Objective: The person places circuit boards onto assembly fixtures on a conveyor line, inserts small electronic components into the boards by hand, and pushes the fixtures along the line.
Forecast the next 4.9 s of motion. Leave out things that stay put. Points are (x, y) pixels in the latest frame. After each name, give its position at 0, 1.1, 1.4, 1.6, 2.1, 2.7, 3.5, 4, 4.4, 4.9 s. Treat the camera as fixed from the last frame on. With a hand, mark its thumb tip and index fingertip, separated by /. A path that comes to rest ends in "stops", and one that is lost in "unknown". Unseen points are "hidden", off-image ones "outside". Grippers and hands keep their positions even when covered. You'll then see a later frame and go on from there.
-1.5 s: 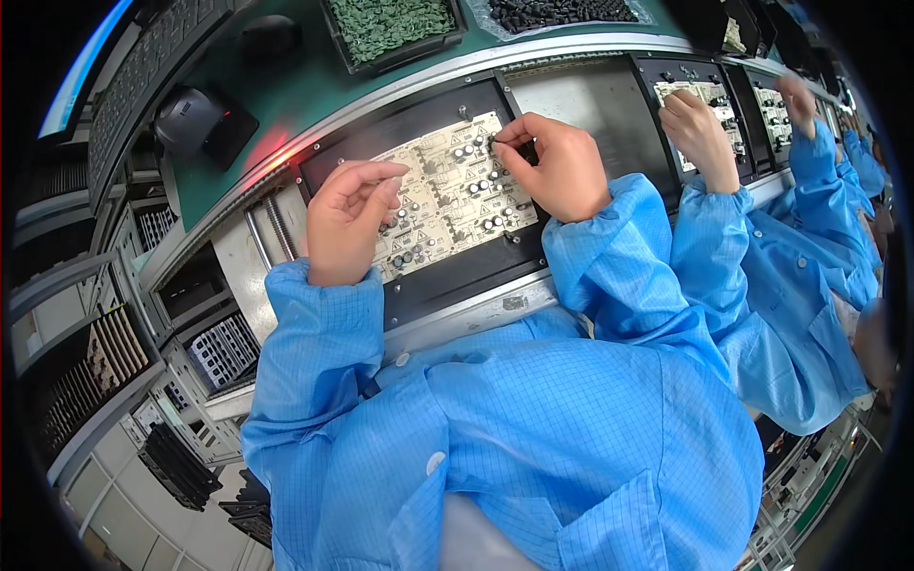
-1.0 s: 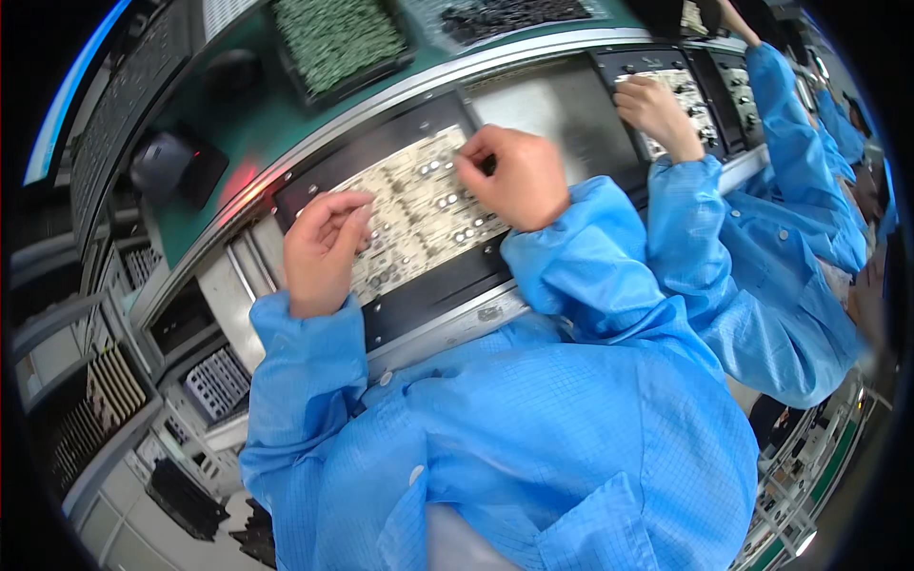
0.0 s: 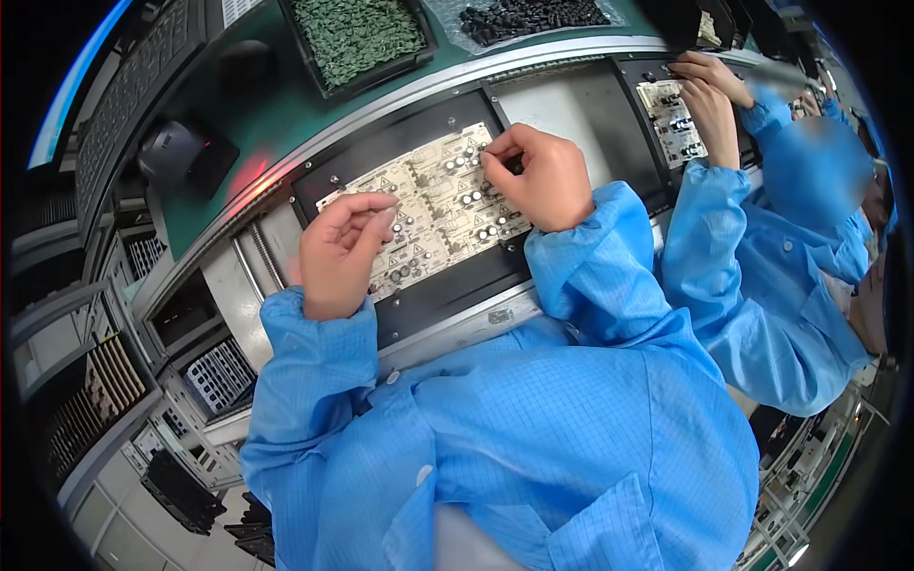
small black capacitor: hidden hidden (544, 148) (533, 143) (514, 171) (501, 186) stops
small black capacitor: hidden hidden hidden hidden hidden hidden hidden hidden (520, 164) (512, 211)
left hand: (387, 217)/(387, 199) (429, 219)/(435, 219) (429, 221)/(435, 222) (432, 222)/(439, 223) (350, 38)/(347, 32) (338, 39)/(338, 39) (430, 173)/(423, 164) (448, 251)/(453, 250) (452, 250)/(464, 252) (448, 254)/(461, 247)
right hand: (488, 158)/(494, 153) (541, 136)/(526, 112) (542, 131)/(516, 121) (543, 125)/(515, 121) (526, 175)/(512, 166) (513, 193)/(513, 183) (482, 40)/(489, 29) (489, 48)/(493, 46) (532, 176)/(528, 161) (526, 220)/(529, 212)

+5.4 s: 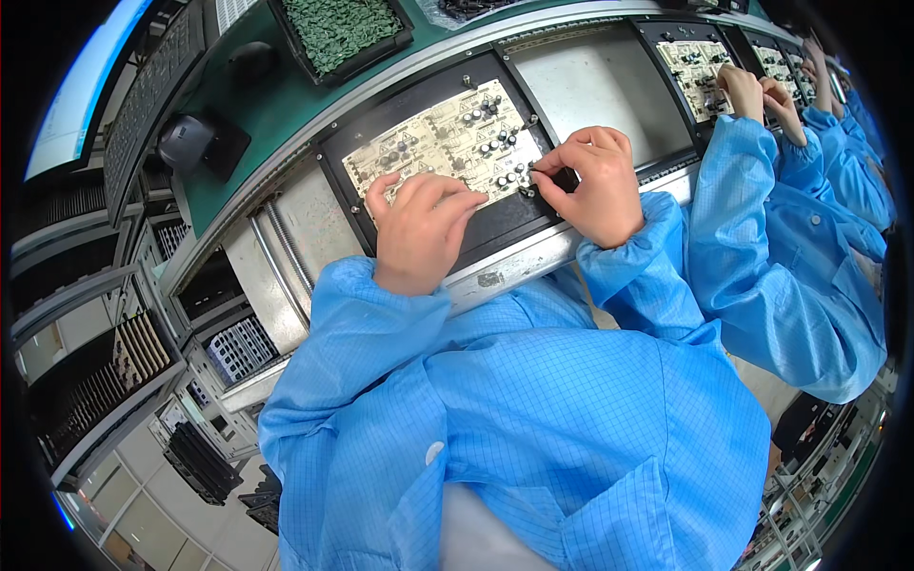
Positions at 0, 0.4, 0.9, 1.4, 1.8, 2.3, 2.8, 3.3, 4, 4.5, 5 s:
small green component: hidden hidden hidden hidden hidden hidden hidden hidden hidden (359, 4) (421, 145)
left hand: (469, 214)/(478, 204) (461, 210)/(473, 198) (480, 224)/(492, 210) (360, 79)/(354, 40) (341, 2)/outside outside outside (353, 30)/(366, 24) (399, 170)/(395, 160) (412, 159)/(415, 149) (422, 163)/(412, 148)
right hand: (545, 176)/(547, 167) (669, 251)/(725, 53) (853, 332)/(886, 309) unknown

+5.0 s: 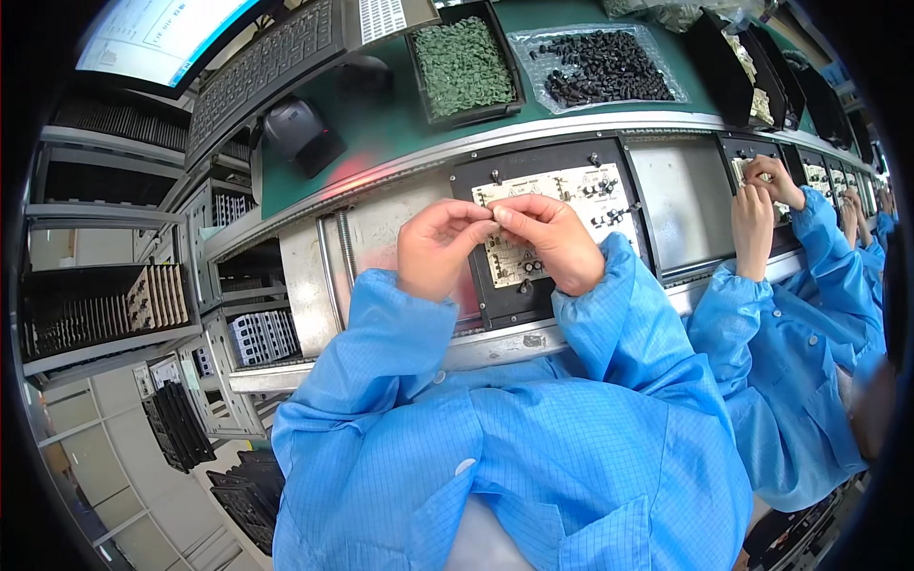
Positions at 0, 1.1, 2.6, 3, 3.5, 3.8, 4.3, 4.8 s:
black assembly fixture: (553, 230) (553, 230) (576, 217) (687, 201) stops
cream circuit board panel: (554, 223) (554, 223) (574, 211) (686, 197) stops
black assembly fixture: hidden hidden (238, 528) (249, 545) (248, 371) (386, 255) (440, 250) (452, 249)
small green component: (493, 213) (534, 225) hidden hidden hidden hidden hidden hidden
left hand: (490, 229)/(485, 213) (492, 248)/(504, 242) (329, 295)/(313, 278) (283, 513)/(253, 520) (320, 403)/(315, 366) (435, 332)/(446, 292) (357, 319)/(330, 286) (159, 324)/(158, 315)
right hand: (497, 215)/(488, 208) (544, 230)/(539, 219) (553, 262)/(548, 245) (471, 302)/(461, 290) (447, 331)/(417, 293) (497, 270)/(494, 225) (541, 268)/(536, 248) (553, 244)/(546, 225)

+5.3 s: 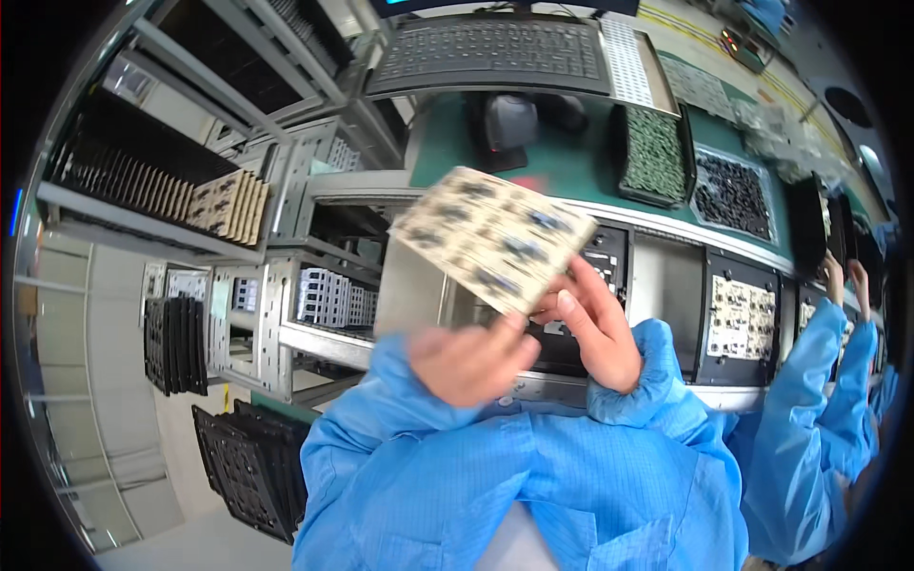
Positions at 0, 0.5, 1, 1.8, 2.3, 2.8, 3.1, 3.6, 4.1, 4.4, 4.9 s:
black assembly fixture: (550, 293) (550, 293) (550, 293) (550, 293) (550, 293) (544, 293) (572, 299) stops
cream circuit board panel: (493, 238) (545, 205) (530, 201) (550, 288) (564, 293) stops
left hand: (510, 353)/(517, 342) (519, 342)/(539, 338) (484, 326)/(500, 318) (501, 347)/(507, 312) (487, 284)/(493, 252) (483, 272)/(492, 236) (509, 236)/(520, 219) (520, 243)/(524, 234) (625, 169)/(632, 162) (620, 172)/(625, 166) (627, 161)/(630, 154)
right hand: (558, 299)/(548, 256) (605, 227)/(596, 205) (595, 222)/(585, 202) (617, 315)/(618, 297) (595, 344)/(605, 343) (630, 301)/(632, 286) (625, 313)/(622, 299) (618, 263)/(614, 244) (634, 269)/(640, 250) (686, 181)/(693, 172) (673, 166)/(670, 155)

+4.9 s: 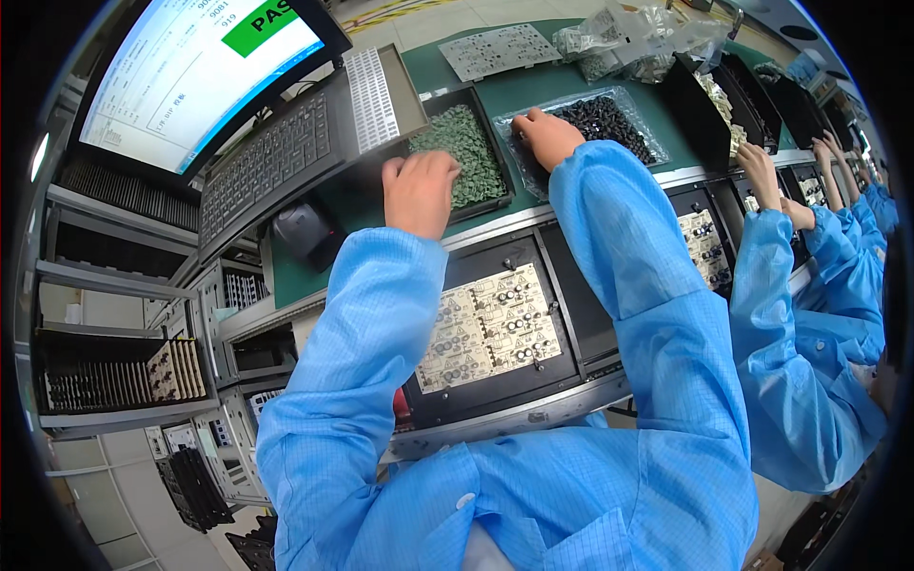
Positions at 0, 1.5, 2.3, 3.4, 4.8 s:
small black capacitor: hidden (564, 276) (534, 283) stops
small black capacitor: hidden hidden hidden (552, 269) (542, 314)
left hand: (454, 173)/(453, 165) (479, 309)/(482, 305) (483, 307)/(487, 299) (489, 334)/(491, 329) (483, 333)/(483, 321)
right hand: (529, 138)/(521, 129) (573, 260)/(551, 267) (546, 289)/(541, 278) (559, 276)/(552, 257) (560, 315)/(558, 309)

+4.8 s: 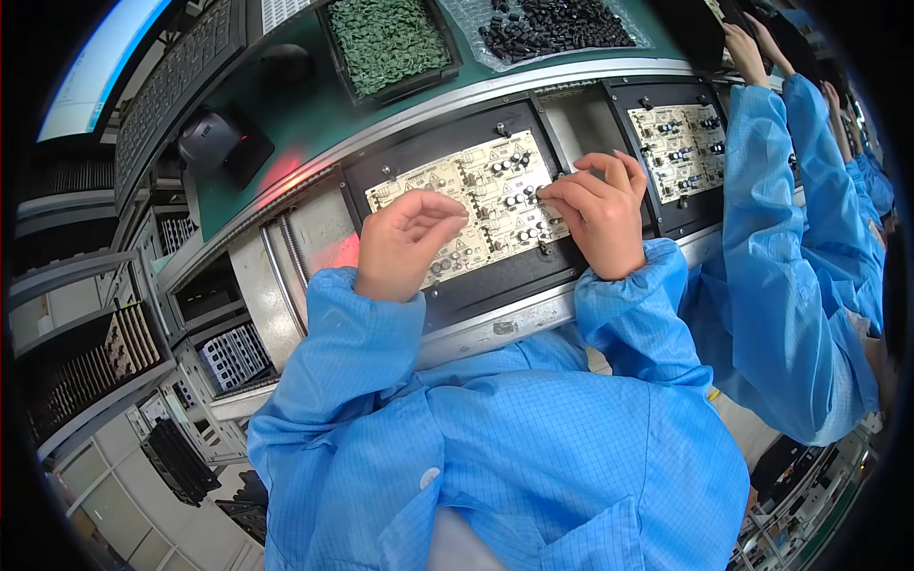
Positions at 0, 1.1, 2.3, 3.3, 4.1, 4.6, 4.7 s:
small black capacitor: (540, 193) (563, 187) (563, 187) hidden hidden hidden hidden
small black capacitor: hidden (509, 69) (585, 221) hidden hidden hidden hidden
left hand: (459, 224)/(458, 208) (488, 250)/(490, 242) (389, 48)/(391, 38) unknown
right hand: (554, 199)/(552, 191) (518, 73)/(515, 60) (599, 231)/(601, 220) (485, 139)/(487, 120) (384, 46)/(382, 31) (402, 29)/(403, 16) (413, 26)/(413, 11)

